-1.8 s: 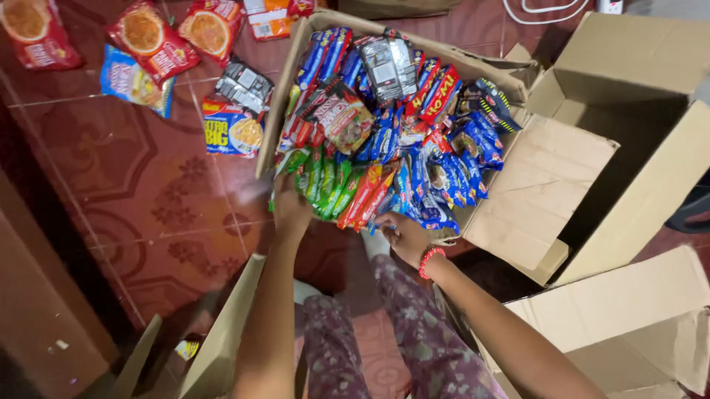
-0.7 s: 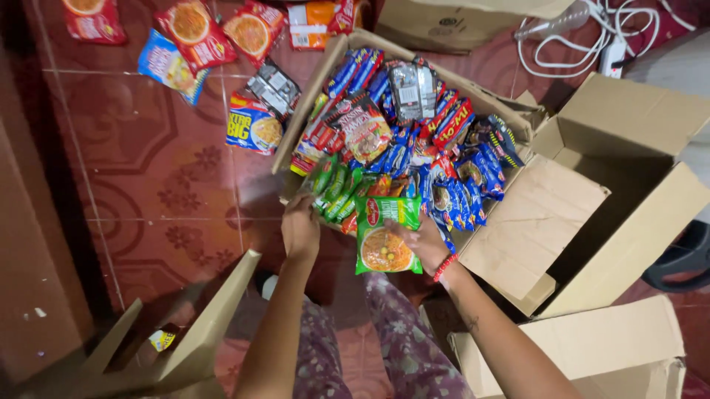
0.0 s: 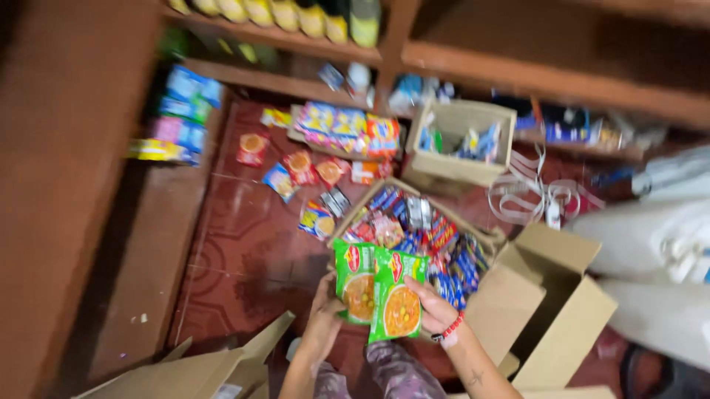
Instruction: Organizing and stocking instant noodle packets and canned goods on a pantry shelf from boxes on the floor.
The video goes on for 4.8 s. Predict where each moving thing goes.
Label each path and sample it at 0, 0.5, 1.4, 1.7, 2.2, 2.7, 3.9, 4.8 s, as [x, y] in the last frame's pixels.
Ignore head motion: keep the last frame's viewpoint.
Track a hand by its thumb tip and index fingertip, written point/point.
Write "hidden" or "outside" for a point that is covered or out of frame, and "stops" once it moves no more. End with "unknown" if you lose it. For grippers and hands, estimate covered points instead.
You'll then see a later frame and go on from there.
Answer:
green pancit canton packet: [399, 295] outside outside outside outside outside outside hidden
green pancit canton packet: [356, 283] outside outside outside outside outside outside hidden
left hand: [344, 305]/[342, 272] outside outside outside outside outside outside [221, 351]/[204, 322]
right hand: [407, 277]/[390, 278] [219, 391]/[199, 384] outside unknown

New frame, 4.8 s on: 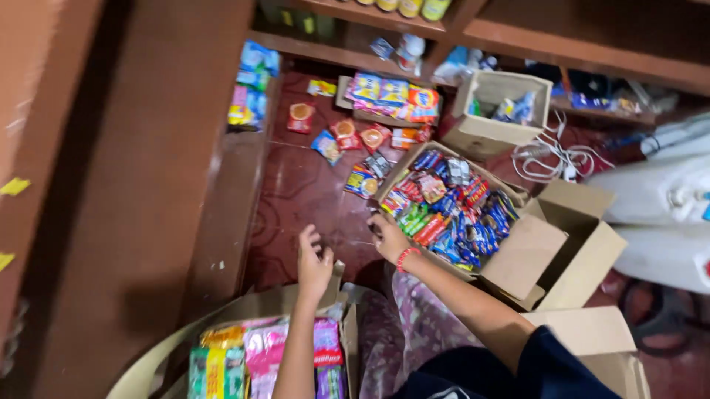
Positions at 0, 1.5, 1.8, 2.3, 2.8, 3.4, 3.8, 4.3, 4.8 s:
red pancit canton packet: [405, 137] [420, 134] [388, 141] [377, 171] [375, 159] [368, 161] [367, 167] [368, 185] [324, 267]
red pancit canton packet: [425, 133] [425, 133] [425, 133] [425, 133] [425, 133] [434, 128] [432, 132] [381, 159] [346, 264]
left hand: [328, 250]/[311, 226] [368, 190]/[367, 185] [385, 162]/[367, 142] [367, 169]/[369, 169] [365, 155]/[368, 157] [357, 156]/[359, 157] [351, 169]/[353, 170] [361, 185]/[364, 179] [319, 273]/[325, 267]
right hand: [376, 234]/[370, 220] [409, 158]/[410, 152] [398, 158]/[391, 155] [388, 129]/[381, 120] [388, 133]/[387, 129] [433, 142]/[434, 128] [438, 139]/[438, 135] [387, 189]/[379, 177] [350, 299]/[339, 298]

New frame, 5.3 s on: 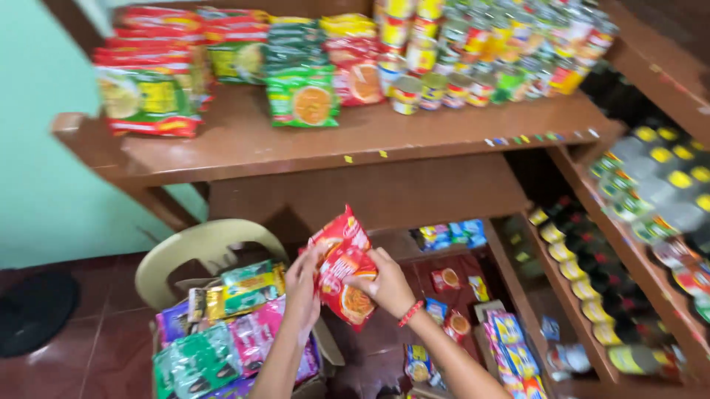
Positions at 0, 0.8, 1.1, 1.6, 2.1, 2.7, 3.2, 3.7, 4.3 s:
red pancit canton packet: [339, 237] [273, 156] [327, 74] [353, 59] [354, 50] [357, 50] [346, 46] [346, 46] hidden
red pancit canton packet: [349, 286] [279, 169] [332, 97] [354, 70] [358, 62] [361, 64] [355, 61] stops
left hand: [312, 254]/[323, 249] [260, 188]/[268, 185] [303, 161]/[303, 152] [325, 121]/[325, 83] [324, 116]/[331, 86] [326, 115]/[330, 83] [330, 110]/[331, 83] [357, 247]/[376, 226] [373, 344]/[382, 334]
right hand: [345, 285]/[359, 256] [312, 161]/[327, 164] [342, 118]/[359, 67] [354, 90]/[339, 57] [356, 92]/[334, 75] [347, 115]/[339, 84] [362, 127]/[363, 98] [400, 278]/[400, 266] outside/[411, 396]

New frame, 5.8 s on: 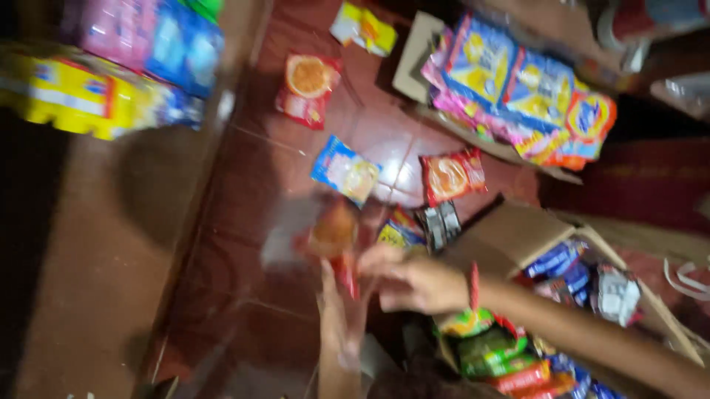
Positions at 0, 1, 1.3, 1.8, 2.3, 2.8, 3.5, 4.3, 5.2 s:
red pancit canton packet: [334, 242] [303, 282] [304, 346] outside hidden hidden hidden hidden hidden
red pancit canton packet: [307, 89] [316, 143] [305, 280] hidden hidden hidden hidden hidden hidden
left hand: [327, 265]/[335, 251] [317, 287]/[285, 288] [305, 352]/[276, 333] unknown
right hand: [381, 303]/[361, 275] [343, 158]/[336, 148] [383, 341]/[354, 302] unknown

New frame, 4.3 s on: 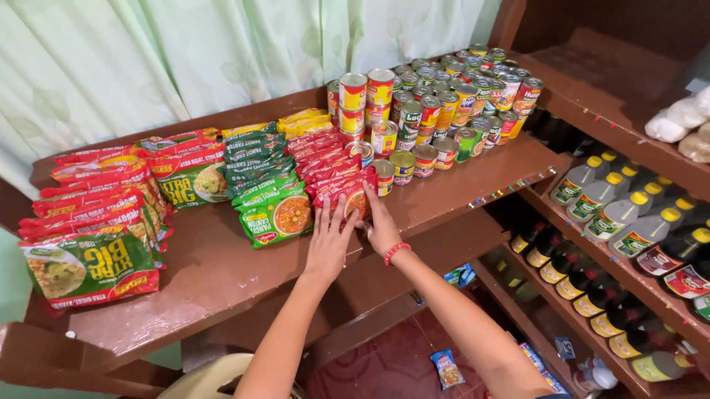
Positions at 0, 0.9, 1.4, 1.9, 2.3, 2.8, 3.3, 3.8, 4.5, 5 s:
red pancit canton packet: [348, 198] [345, 209] [322, 209] stops
red pancit canton packet: [533, 381] [533, 381] [533, 381] [533, 381] [533, 381] [524, 395] [472, 373] [446, 398] [445, 391] outside
black ramen packet: hidden hidden hidden outside outside outside outside outside [486, 393] outside
left hand: [341, 237]/[355, 207] [340, 239]/[345, 215] [372, 287]/[383, 274] outside outside outside [451, 395]/[445, 362] [449, 395]/[443, 392] [444, 381]/[441, 377] [434, 389]/[440, 387]
right hand: [363, 224]/[365, 181] [347, 235]/[376, 181] [441, 300]/[452, 285] outside outside outside/[533, 398] [503, 392]/[477, 388] outside outside/[491, 398] outside

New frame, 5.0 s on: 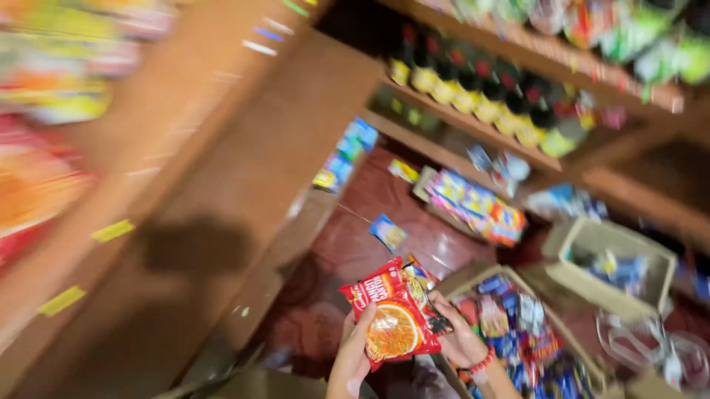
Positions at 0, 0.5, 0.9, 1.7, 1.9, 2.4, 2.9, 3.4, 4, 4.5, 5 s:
red pancit canton packet: [389, 314] outside outside outside outside outside outside outside outside outside outside
black ramen packet: [425, 294] outside outside outside outside outside stops
left hand: [368, 303]/[376, 294] outside outside outside outside outside outside outside [5, 321]/outside [5, 329]/outside [4, 357]/outside
right hand: [437, 303]/[422, 295] outside/[274, 375] outside outside outside outside [1, 346]/outside [61, 234]/[53, 169] [89, 251]/outside [118, 257]/outside [139, 288]/[36, 236]

